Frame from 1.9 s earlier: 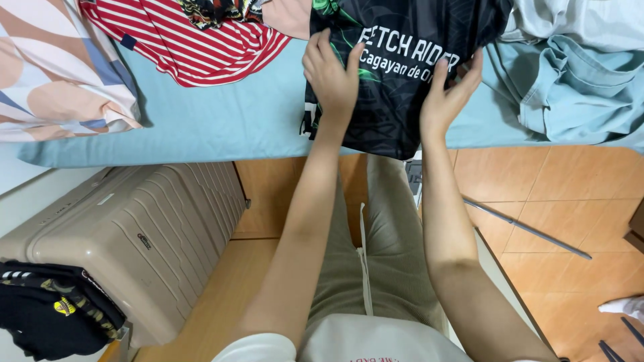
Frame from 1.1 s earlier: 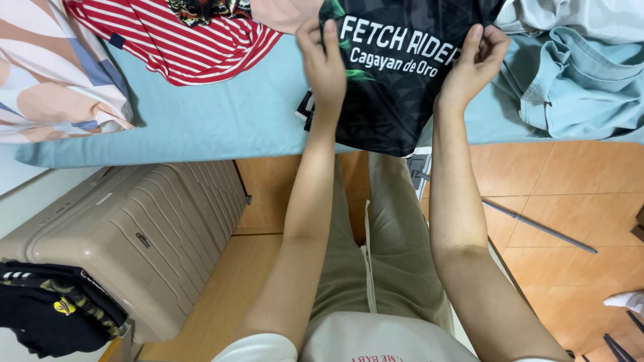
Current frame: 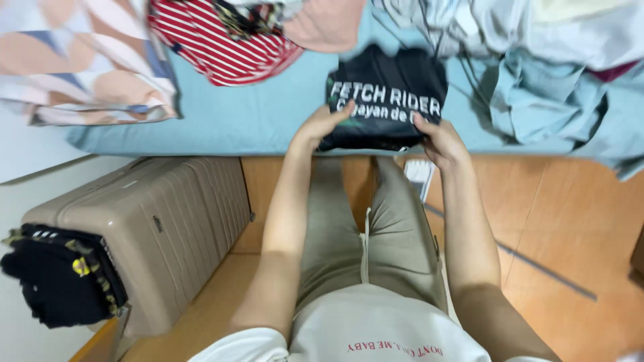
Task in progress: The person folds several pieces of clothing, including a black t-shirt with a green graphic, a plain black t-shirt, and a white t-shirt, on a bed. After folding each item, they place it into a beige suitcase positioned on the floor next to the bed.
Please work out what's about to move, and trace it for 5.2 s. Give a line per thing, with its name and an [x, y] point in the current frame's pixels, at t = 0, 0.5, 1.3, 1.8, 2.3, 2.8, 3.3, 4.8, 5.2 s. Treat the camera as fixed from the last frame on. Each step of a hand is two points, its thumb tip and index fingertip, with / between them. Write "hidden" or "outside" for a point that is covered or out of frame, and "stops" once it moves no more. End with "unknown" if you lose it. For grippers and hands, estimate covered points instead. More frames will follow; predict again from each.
black Fetch Rider shirt with green graphic: [385, 101] [314, 127] [54, 239] [151, 211] [144, 217] [153, 222] [159, 212] [145, 240] [39, 239]
left hand: [356, 105]/[353, 108] [250, 186]/[268, 177] outside [76, 333]/[93, 344] [41, 313]/[25, 312] [50, 325]/[35, 325] [63, 335]/[82, 320] [64, 347]/outside [32, 255]/[10, 248]
right hand: [415, 114]/[411, 113] [323, 168]/[328, 161] outside [49, 266]/[54, 240] [31, 320]/[5, 314] [39, 306]/[7, 297] [3, 268]/outside [44, 319]/[0, 306] [50, 235]/[4, 217]

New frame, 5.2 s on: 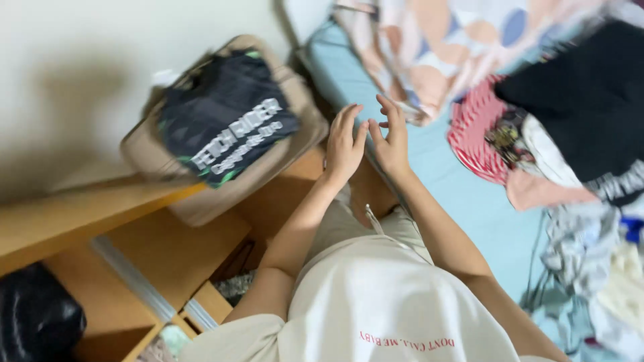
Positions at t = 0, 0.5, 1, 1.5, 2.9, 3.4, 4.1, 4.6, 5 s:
black t-shirt with white print: [589, 106] [589, 106] [589, 106] outside outside outside [617, 257] [577, 227] [597, 235]
left hand: [365, 121]/[359, 104] [570, 148]/[567, 137] [610, 121]/[604, 114] outside outside outside [602, 220]/[640, 202] outside [642, 157]/[635, 115]
right hand: [372, 121]/[379, 95] [570, 164]/[571, 158] [615, 128]/[640, 116] outside outside outside outside [571, 229]/outside outside

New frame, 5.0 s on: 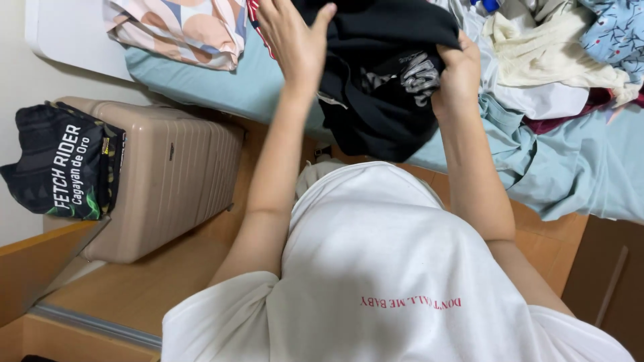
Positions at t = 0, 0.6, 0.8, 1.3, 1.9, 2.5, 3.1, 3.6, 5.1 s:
black t-shirt with white print: [382, 75] [378, 72] [365, 82] [418, 90] [448, 85] [418, 80] [451, 80] [448, 90] [425, 87]
left hand: outside [409, 16]/[415, 4] [412, 37]/[421, 32] [393, 83]/[390, 79] [421, 104]/[420, 95] [418, 29]/[425, 24] [436, 109]/[423, 72] [393, 70]/[409, 50] [401, 61]/[375, 14]
right hand: [438, 39]/[430, 18] [422, 62]/[472, 28] [426, 65]/[434, 46] [450, 35]/[435, 31] [541, 25]/[524, 14] [469, 52]/[454, 43] [557, 23]/[517, 25] [569, 16]/[518, 30] unknown

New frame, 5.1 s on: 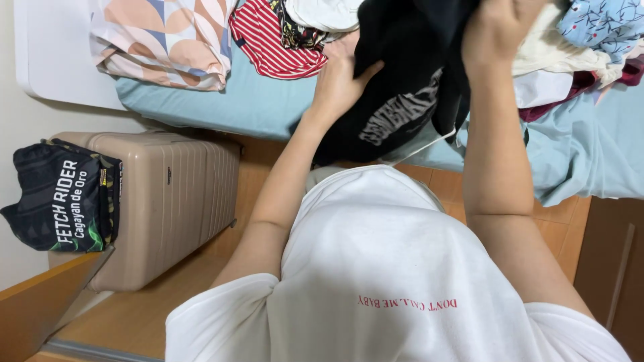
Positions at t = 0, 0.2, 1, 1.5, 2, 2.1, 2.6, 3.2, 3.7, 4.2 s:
black t-shirt with white print: [408, 85] [397, 68] [362, 59] [380, 90] [384, 69] [391, 70] [411, 113] [395, 85] [414, 74] [388, 90]
left hand: [381, 62]/[350, 20] [380, 32]/[371, 32] [387, 63]/[332, 12] [375, 64]/[371, 59] [312, 9]/[303, 47] [299, 0]/[292, 35] [399, 75]/[397, 58] [414, 38]/[411, 35] [391, 49]/[371, 26] [386, 49]/[389, 36]

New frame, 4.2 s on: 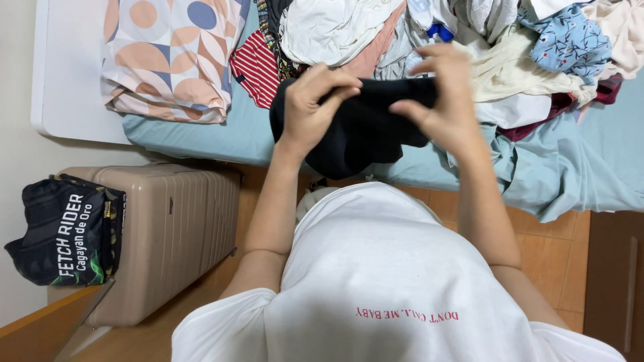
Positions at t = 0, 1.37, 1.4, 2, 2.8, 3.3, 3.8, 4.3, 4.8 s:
black t-shirt with white print: [362, 123] hidden hidden [342, 111] [339, 100] [338, 114] [348, 75] [348, 82] [348, 76]

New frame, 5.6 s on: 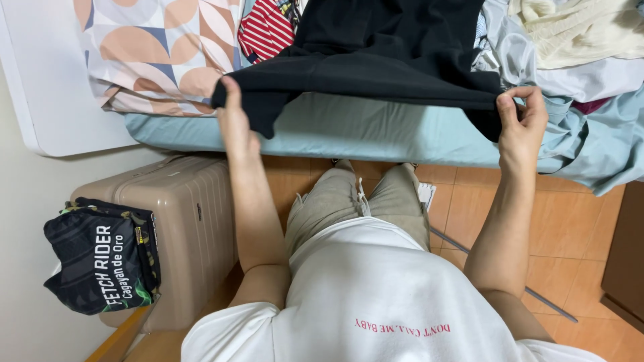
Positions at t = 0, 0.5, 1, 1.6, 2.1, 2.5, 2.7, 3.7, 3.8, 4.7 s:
black t-shirt with white print: [382, 55] [382, 45] outside [367, 88] [368, 87] [369, 94] [366, 95] [349, 89] [344, 86] [329, 88]
left hand: [225, 78]/[236, 76] [272, 35]/[275, 31] [188, 33]/[146, 32] [274, 112]/[274, 118] [275, 61]/[287, 75] [264, 96]/[267, 103] [257, 110]/[261, 113] [244, 92]/[241, 97] [239, 91]/[236, 97] [222, 69]/[219, 71]
right hand: [501, 95]/[506, 100] [470, 68]/[473, 57] [614, 53]/[620, 35] [425, 148]/[428, 142] [430, 133]/[446, 139] [444, 162]/[448, 166] [431, 163]/[444, 159] [355, 149]/[353, 136] [340, 144]/[339, 129] [273, 122]/[281, 122]

